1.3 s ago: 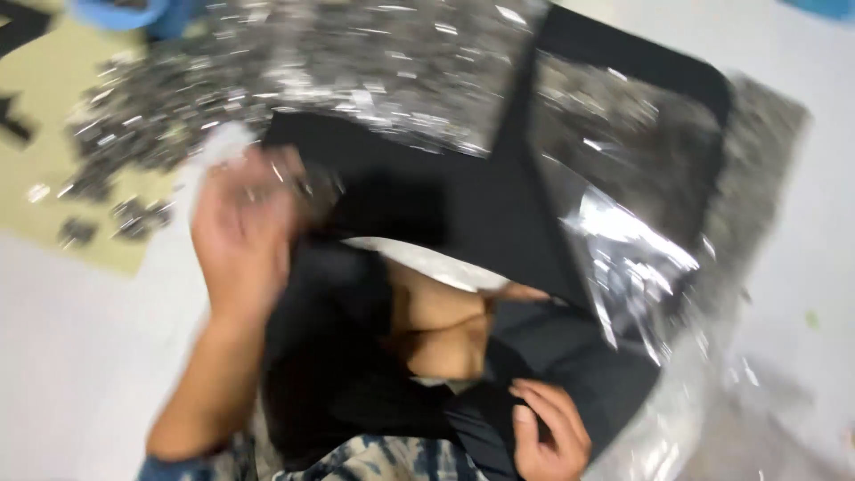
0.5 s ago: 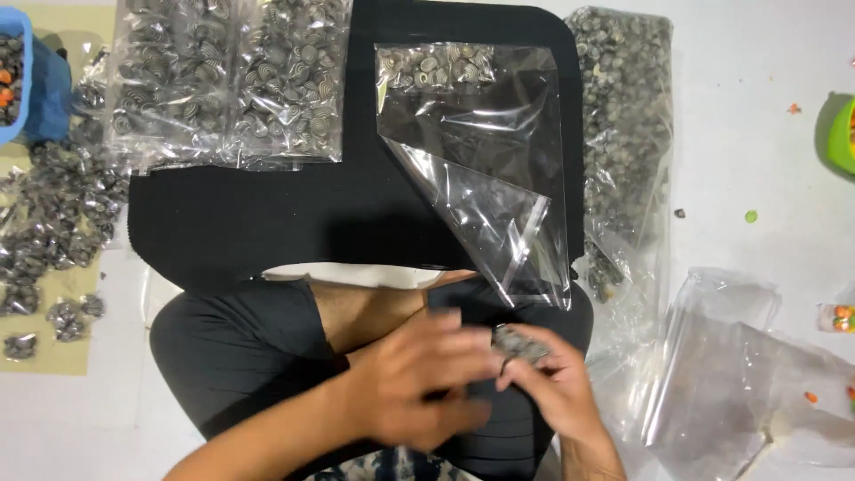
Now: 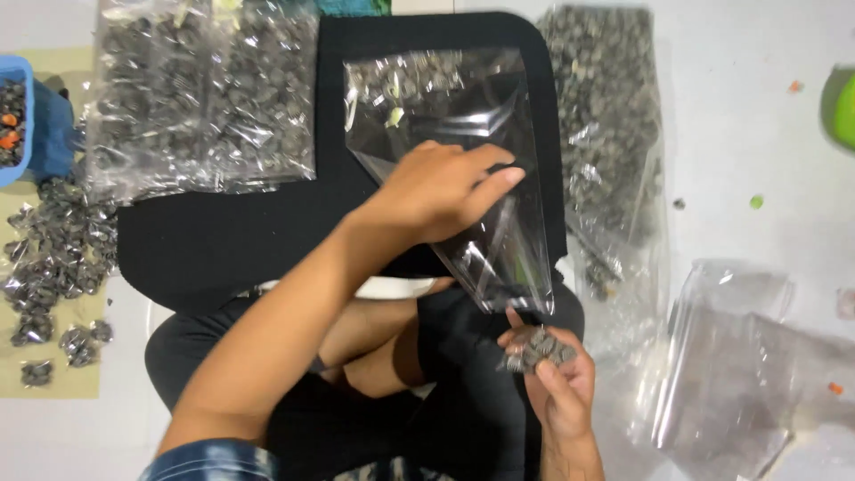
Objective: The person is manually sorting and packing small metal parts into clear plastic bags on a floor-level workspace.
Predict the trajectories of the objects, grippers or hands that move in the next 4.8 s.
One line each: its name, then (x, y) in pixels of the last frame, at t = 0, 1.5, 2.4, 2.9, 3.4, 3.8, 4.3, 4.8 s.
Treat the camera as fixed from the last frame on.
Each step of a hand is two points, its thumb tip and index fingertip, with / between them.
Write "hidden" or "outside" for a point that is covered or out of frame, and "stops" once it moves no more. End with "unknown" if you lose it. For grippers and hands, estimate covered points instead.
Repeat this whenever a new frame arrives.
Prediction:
large clear plastic bag: (454, 167) (421, 185) (405, 160) (417, 144) (435, 127) (442, 123) (451, 143) (487, 158)
small packet of dark spiral pieces: (537, 351) (429, 383) (365, 228) (405, 128) (428, 94) (439, 68) (433, 68) (437, 82)
left hand: (507, 177)/(501, 165) (402, 279)/(402, 276) (384, 265)/(404, 250) (356, 260)/(373, 260) (403, 256)/(417, 242) (424, 258)/(434, 239) (435, 278)/(447, 257) (373, 192)/(388, 164)
right hand: (540, 364)/(537, 329) (526, 389)/(519, 364) (464, 185)/(449, 195) (464, 103)/(466, 105) (485, 67)/(495, 87) (487, 74)/(515, 67) (474, 77)/(500, 55) (478, 87)/(493, 58)

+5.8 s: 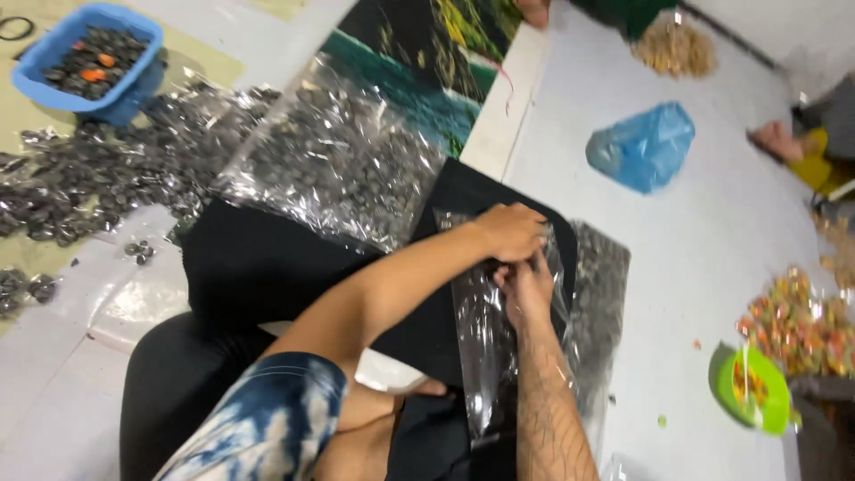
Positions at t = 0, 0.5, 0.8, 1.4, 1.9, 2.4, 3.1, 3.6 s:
large clear plastic bag: (501, 307) (507, 302) (511, 302) (518, 297) (484, 303) (486, 282) (491, 274) (512, 266)
left hand: (543, 243)/(542, 238) (552, 252)/(555, 243) (549, 256)/(556, 245) (539, 253)/(551, 232) (518, 244)/(515, 204) (509, 229)/(513, 189) (448, 384)/(473, 349) (411, 346)/(424, 334)
right hand: (522, 252)/(533, 244) (511, 267)/(540, 253) (503, 274)/(541, 253) (497, 356)/(501, 326) (440, 360)/(477, 315) (444, 348)/(477, 303) (442, 392)/(483, 343) (455, 395)/(485, 360)

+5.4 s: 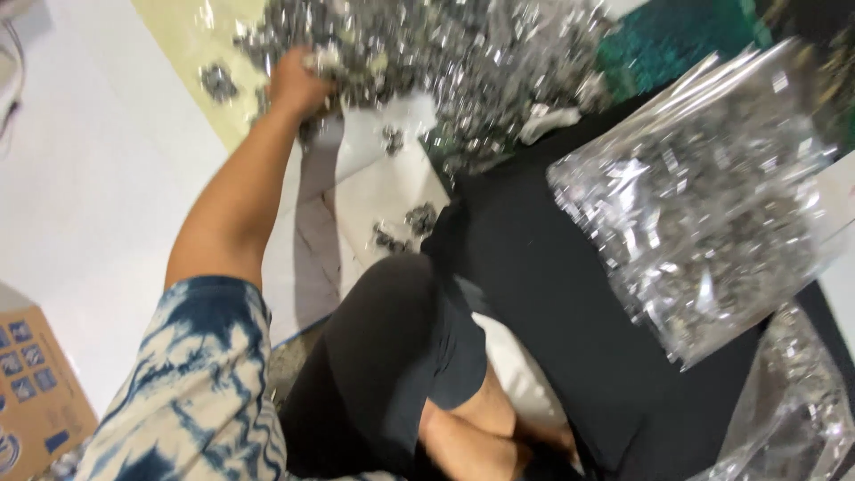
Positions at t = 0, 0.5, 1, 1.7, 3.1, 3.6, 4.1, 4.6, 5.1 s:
large clear plastic bag: (788, 408) (788, 408) (788, 408) (788, 408) outside outside stops
small packet of dark spiral pieces: (321, 64) (319, 110) (424, 280) outside outside outside outside outside outside
left hand: (333, 88)/(310, 49) (332, 116)/(318, 105) (396, 292)/(439, 251) outside outside outside outside outside outside

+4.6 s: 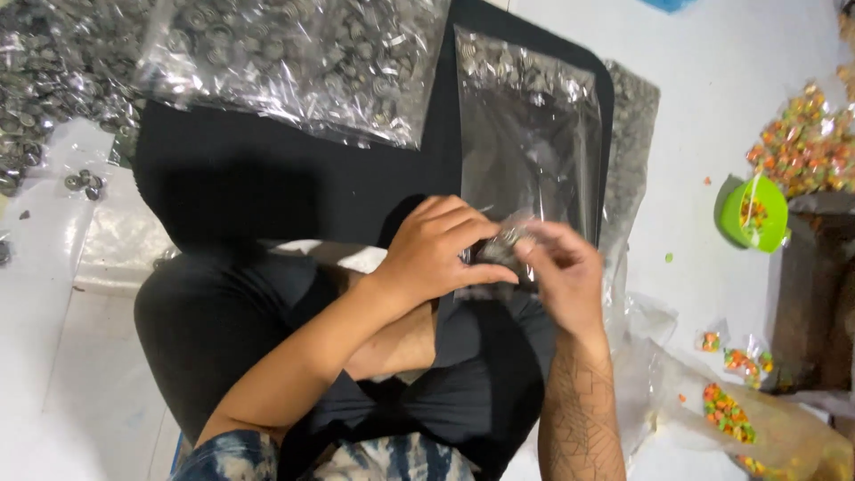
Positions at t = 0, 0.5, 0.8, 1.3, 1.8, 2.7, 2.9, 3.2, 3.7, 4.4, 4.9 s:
large clear plastic bag: (528, 154) (528, 154) (528, 154) (528, 154) (528, 154) (571, 224) (569, 216) (572, 213) (550, 194) (534, 147) (543, 147)
small packet of dark spiral pieces: (505, 249) (518, 252) (524, 256) (528, 270) (552, 279) (494, 302) (507, 296) (545, 298) (588, 322) (549, 309) (553, 313)
left hand: (516, 274)/(494, 232) (500, 266)/(499, 236) (504, 266)/(503, 240) (495, 298)/(517, 266) (514, 317)/(525, 272) (509, 319)/(521, 284) (488, 356)/(519, 280) (480, 324)/(495, 291) (490, 310)/(484, 290) (504, 250)/(501, 244) (519, 247)/(534, 229)
right hand: (514, 242)/(523, 221) (522, 259)/(565, 234) (506, 275)/(545, 235) (523, 284)/(542, 244) (552, 283)/(570, 262) (506, 307)/(494, 293) (521, 300)/(503, 286) (538, 307)/(546, 288) (577, 337)/(590, 314) (539, 324)/(550, 296) (550, 319)/(581, 242)

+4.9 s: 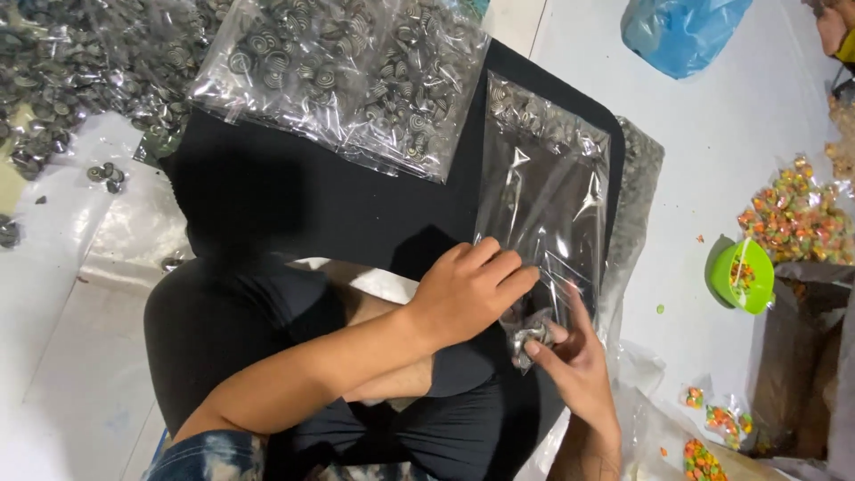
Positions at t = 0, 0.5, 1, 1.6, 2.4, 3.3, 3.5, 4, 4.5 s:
large clear plastic bag: (545, 194) (544, 195) (523, 190) (537, 191) (538, 201) (537, 201) stops
small packet of dark spiral pieces: (533, 343) (552, 276) (543, 267) (545, 193) (509, 151) (499, 154) (496, 155) (496, 151) (490, 146)
left hand: (515, 280)/(530, 266) (530, 283)/(529, 285) (524, 297)/(542, 285) (526, 310)/(561, 285) (536, 310)/(568, 293) (538, 321)/(573, 304) (537, 324)/(572, 304) (539, 325)/(571, 307) (551, 209)/(570, 164)
right hand: (530, 349)/(563, 281) (537, 288)/(567, 264) (531, 281)/(562, 253) (526, 192)/(549, 181) (517, 142)/(518, 155) (498, 176)/(511, 153) (494, 175)/(506, 150) (497, 172)/(512, 162) (490, 189)/(491, 164)

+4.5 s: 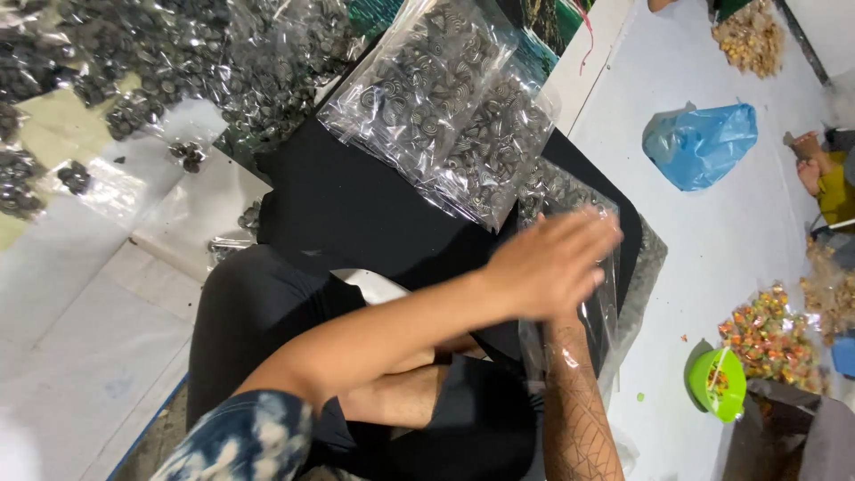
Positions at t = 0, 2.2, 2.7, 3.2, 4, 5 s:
large clear plastic bag: (568, 261) hidden (587, 278) (587, 278) (587, 278) (574, 286)
small packet of dark spiral pieces: hidden (78, 54) (35, 69) (397, 336) (587, 444) (656, 412)
left hand: (591, 276)/(613, 241) (70, 75)/(63, 49) (37, 75)/(15, 60) (399, 351)/(396, 307) (602, 393)/(642, 360) (554, 349)/(543, 324)

